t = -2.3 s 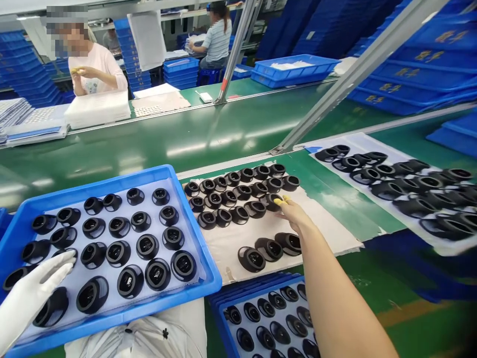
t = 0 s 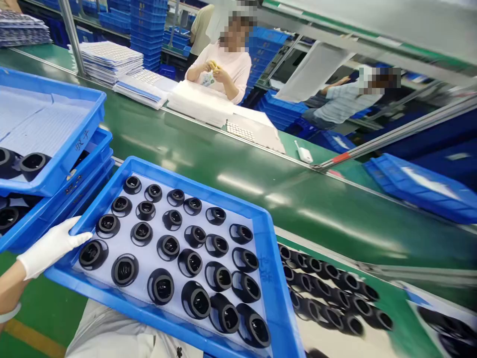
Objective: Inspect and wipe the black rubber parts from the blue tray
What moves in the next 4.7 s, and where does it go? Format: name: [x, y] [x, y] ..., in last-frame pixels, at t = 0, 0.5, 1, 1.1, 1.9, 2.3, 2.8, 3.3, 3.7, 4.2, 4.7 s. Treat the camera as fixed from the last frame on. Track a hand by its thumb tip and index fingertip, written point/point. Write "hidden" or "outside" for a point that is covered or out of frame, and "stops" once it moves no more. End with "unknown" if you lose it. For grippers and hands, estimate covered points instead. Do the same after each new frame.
blue plastic tray: [175, 259] [185, 255] [187, 250] [189, 251] [192, 242] [193, 255] stops
black rubber part: [132, 185] [132, 185] [132, 185] [132, 185] [131, 182] [112, 221] [129, 237] [140, 236] [142, 243] [141, 246] [137, 246]
left hand: [92, 231]/[90, 218] [89, 226]/[94, 211] [90, 233]/[97, 217] [90, 231]/[98, 217] [87, 223]/[91, 213] [103, 207]/[112, 211] [126, 221]/[131, 224] [133, 221]/[131, 239] [127, 222]/[130, 254] [132, 234]/[137, 239] [137, 229]/[144, 231]

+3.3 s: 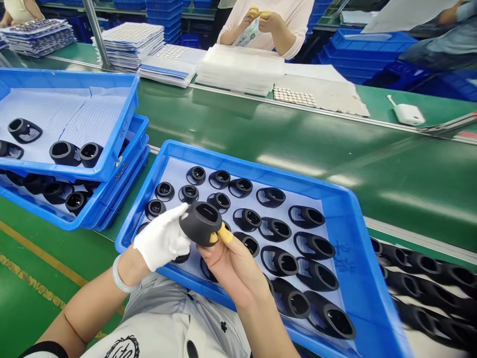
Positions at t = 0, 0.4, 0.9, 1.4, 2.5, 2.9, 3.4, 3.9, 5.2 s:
black rubber part: [200, 223] [205, 230] [206, 233] [202, 233] [216, 232] [230, 229] [240, 221] [181, 167] [178, 165]
black rubber part: [196, 176] [196, 176] [196, 176] [196, 176] [196, 176] [196, 176] [196, 176] [196, 176] [232, 221]
left hand: [188, 207]/[188, 225] [188, 207]/[193, 241] [194, 220]/[197, 225] [196, 215]/[201, 217] [207, 216]/[207, 232] [210, 210]/[220, 221] [237, 234]/[225, 194] [188, 176]/[181, 157] [264, 212]/[263, 197]
right hand: [216, 225]/[213, 231] [200, 229]/[202, 232] [227, 232]/[223, 217] [219, 241]/[218, 243] [249, 228]/[231, 244] [243, 224]/[244, 232] [266, 215]/[251, 227] [235, 229]/[229, 221] [281, 236]/[264, 239]

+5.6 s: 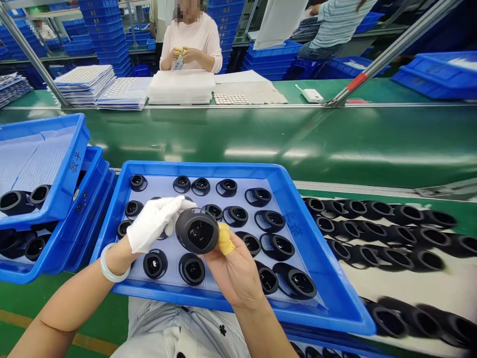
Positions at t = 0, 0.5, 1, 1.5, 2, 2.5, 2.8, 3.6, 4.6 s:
black rubber part: [197, 231] [200, 222] [196, 232] [203, 224] [207, 233] [204, 232] [198, 237] [192, 232] [208, 234]
left hand: [183, 198]/[194, 210] [195, 214]/[196, 209] [189, 203]/[187, 238] [186, 207]/[189, 227] [203, 243]/[201, 227] [193, 219]/[203, 214] [188, 205]/[192, 236] unknown
right hand: [221, 229]/[207, 233] [218, 224]/[208, 226] [216, 225]/[199, 238] [204, 225]/[207, 229] [219, 227]/[213, 220] [223, 242]/[212, 234] [216, 246]/[196, 244] [220, 230]/[210, 241] [226, 221]/[217, 221]

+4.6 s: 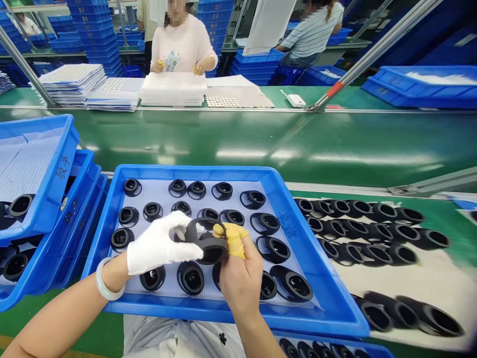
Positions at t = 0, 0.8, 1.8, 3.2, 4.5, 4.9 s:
black rubber part: [206, 242] [190, 197] [151, 188] stops
black rubber part: [177, 188] [177, 188] [171, 184] [190, 232] [204, 243] [192, 240]
left hand: [204, 250]/[198, 234] [169, 197]/[171, 199] [189, 229]/[204, 230] [175, 213]/[180, 221] [187, 235]/[195, 238] [175, 219]/[189, 224]
right hand: [226, 230]/[217, 229] [184, 206]/[184, 194] [161, 186]/[161, 180] [193, 247]/[199, 219] [215, 219]/[203, 219] [212, 230]/[201, 229]

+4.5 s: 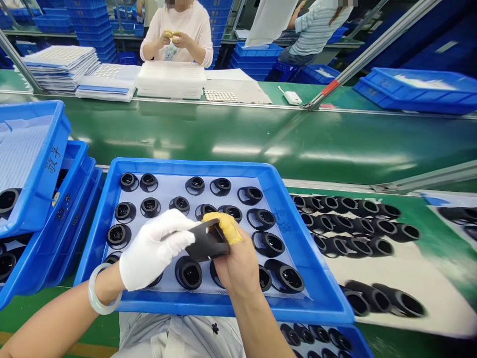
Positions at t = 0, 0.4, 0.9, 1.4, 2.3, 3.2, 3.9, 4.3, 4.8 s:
black rubber part: [206, 241] [195, 238] [189, 242] [188, 241] [190, 240] [178, 234] [179, 223] [184, 218] [185, 220]
left hand: [192, 234]/[200, 237] [179, 217]/[193, 222] [186, 220]/[178, 241] [189, 226]/[180, 237] [185, 223]/[186, 235] [183, 213]/[177, 229] [184, 215]/[189, 205] [194, 220]/[190, 200] [173, 194]/[188, 207]
right hand: [221, 217]/[207, 217] [217, 229]/[205, 227] [207, 233]/[195, 231] [205, 231]/[194, 232] [207, 227]/[197, 225] [195, 222]/[189, 231] [195, 219]/[191, 231] [196, 221]/[196, 229] [201, 220]/[206, 222]

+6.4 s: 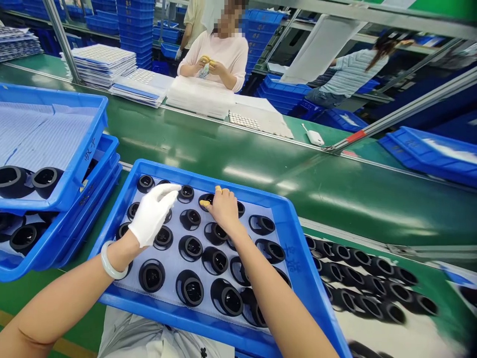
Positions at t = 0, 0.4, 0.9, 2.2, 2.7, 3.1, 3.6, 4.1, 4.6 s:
black rubber part: [208, 202] [211, 207] [211, 245] [215, 256] [221, 252] [214, 252] [207, 239] [204, 236] [208, 229]
left hand: [178, 192]/[180, 188] [191, 208]/[189, 201] [208, 226]/[205, 236] [227, 274]/[226, 241] [222, 250]/[228, 225] [208, 226]/[209, 256] [195, 216]/[204, 234] [194, 215]/[201, 228] [221, 250]/[207, 226]
right hand: [205, 201]/[214, 189] [202, 211]/[214, 194] [225, 258]/[230, 229] [228, 246]/[225, 248] [251, 258]/[228, 260] [247, 258]/[221, 259] [223, 244]/[221, 248] [223, 236]/[215, 223] [218, 227]/[215, 223]

